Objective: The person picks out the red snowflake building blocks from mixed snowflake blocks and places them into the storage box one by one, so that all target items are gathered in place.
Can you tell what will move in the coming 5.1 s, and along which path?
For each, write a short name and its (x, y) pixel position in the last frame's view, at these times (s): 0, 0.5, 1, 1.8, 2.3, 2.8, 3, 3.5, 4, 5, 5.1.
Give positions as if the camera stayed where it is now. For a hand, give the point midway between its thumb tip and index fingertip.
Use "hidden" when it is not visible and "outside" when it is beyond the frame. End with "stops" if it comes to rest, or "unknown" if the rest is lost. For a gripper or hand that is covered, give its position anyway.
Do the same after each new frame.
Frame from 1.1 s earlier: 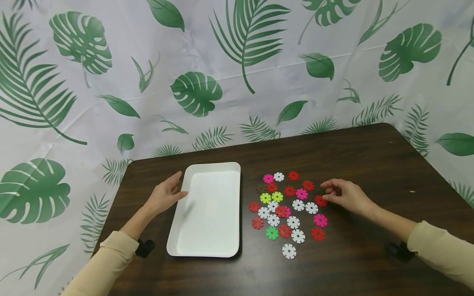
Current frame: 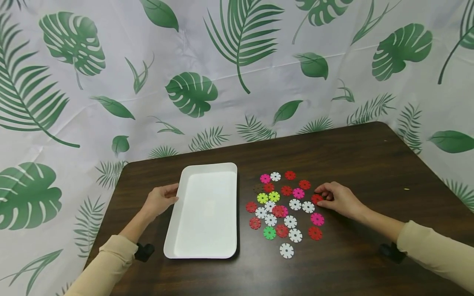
red snowflake block: (317, 199) (317, 200) (318, 198) (313, 192) (288, 182) (250, 173) (234, 172) (206, 173) (198, 178) stops
right hand: (319, 198) (320, 199) (321, 198) (316, 189) (292, 179) (254, 170) (238, 169) (210, 170) (202, 174) stops

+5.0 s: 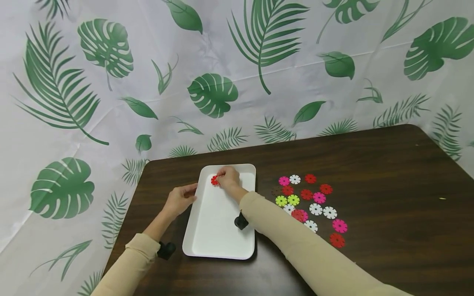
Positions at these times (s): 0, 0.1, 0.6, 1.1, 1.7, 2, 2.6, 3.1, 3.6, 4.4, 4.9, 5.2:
right hand: (220, 178) (220, 178) (220, 178) (220, 177) (220, 177) (219, 176) (221, 172) (230, 169) (240, 167) (267, 163) (287, 161) (300, 162)

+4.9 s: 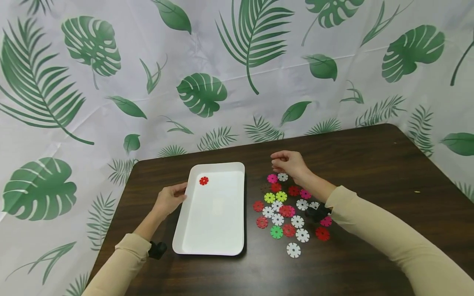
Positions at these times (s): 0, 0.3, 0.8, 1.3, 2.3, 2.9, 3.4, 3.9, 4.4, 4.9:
right hand: (275, 159) (287, 160) (302, 164) (312, 170) (316, 179) (314, 182) stops

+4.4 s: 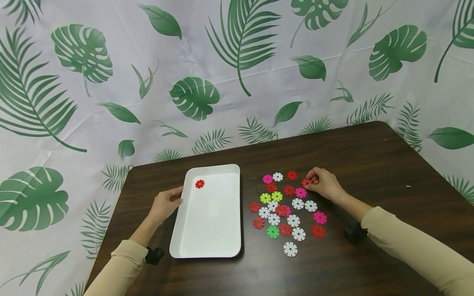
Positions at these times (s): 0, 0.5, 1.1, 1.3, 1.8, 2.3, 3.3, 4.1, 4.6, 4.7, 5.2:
red snowflake block: (307, 183) (307, 182) (307, 183) (307, 183) (307, 183) (305, 180) (286, 170) (254, 167) (240, 167) (236, 167) (219, 169)
right hand: (309, 183) (309, 182) (310, 181) (310, 181) (310, 180) (308, 177) (289, 166) (256, 163) (242, 164) (239, 164) (222, 166)

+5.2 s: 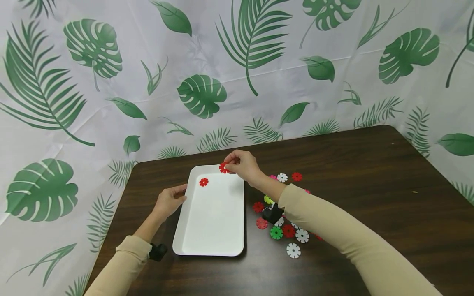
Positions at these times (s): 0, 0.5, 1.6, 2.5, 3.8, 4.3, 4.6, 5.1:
red snowflake block: (224, 168) (210, 175) (207, 184) (203, 192) stops
right hand: (228, 165) (214, 171) (209, 182) (206, 188) stops

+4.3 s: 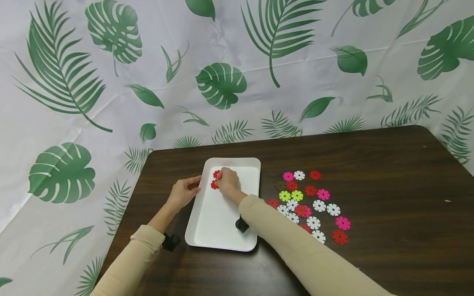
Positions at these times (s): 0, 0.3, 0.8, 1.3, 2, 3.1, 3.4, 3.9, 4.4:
right hand: (220, 182) (221, 182) (220, 182) (220, 180) (223, 170) (278, 159) (284, 160) (297, 159) (312, 161)

